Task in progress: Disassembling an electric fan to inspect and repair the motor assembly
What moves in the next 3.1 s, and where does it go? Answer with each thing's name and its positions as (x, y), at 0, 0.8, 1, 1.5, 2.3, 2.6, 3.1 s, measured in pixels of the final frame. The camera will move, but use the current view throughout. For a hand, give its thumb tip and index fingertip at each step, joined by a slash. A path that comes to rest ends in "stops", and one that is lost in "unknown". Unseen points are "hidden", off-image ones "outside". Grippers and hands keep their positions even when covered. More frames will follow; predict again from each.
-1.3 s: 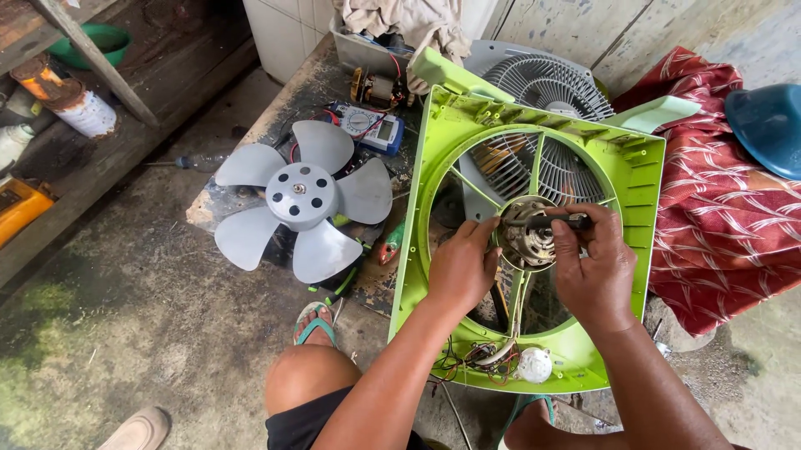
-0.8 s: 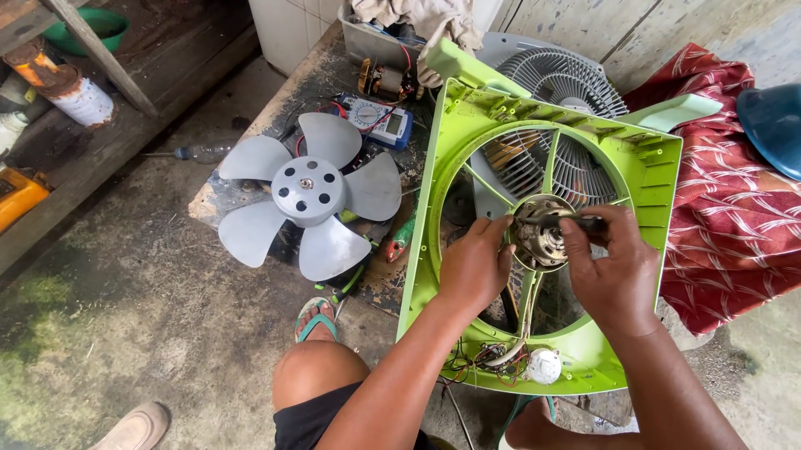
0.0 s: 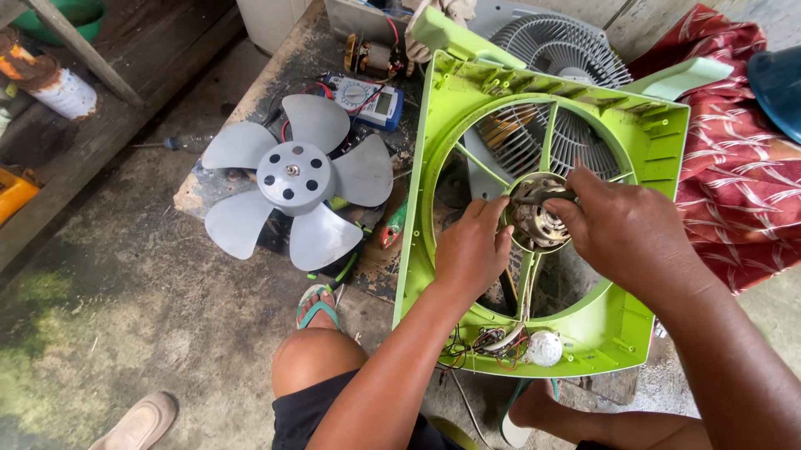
lime green fan housing with motor: (538, 217) (557, 220) (574, 226) (600, 235) (695, 260) (651, 218) (659, 202)
black-handled screwdriver: (558, 195) (719, 350) (710, 330) (665, 310) (601, 280) (601, 280) hidden
left hand: (510, 229)/(505, 201) (505, 231)/(508, 206) (475, 244)/(484, 223) (410, 315)/(392, 292) (455, 319)/(459, 306) (478, 292)/(472, 284) (490, 251)/(485, 260)
right hand: (551, 207)/(578, 184) (708, 351)/(736, 351) (703, 334)/(720, 334) (635, 294)/(639, 275) (700, 351)/(678, 350) (598, 360)/(594, 347) (461, 284)/(452, 269)

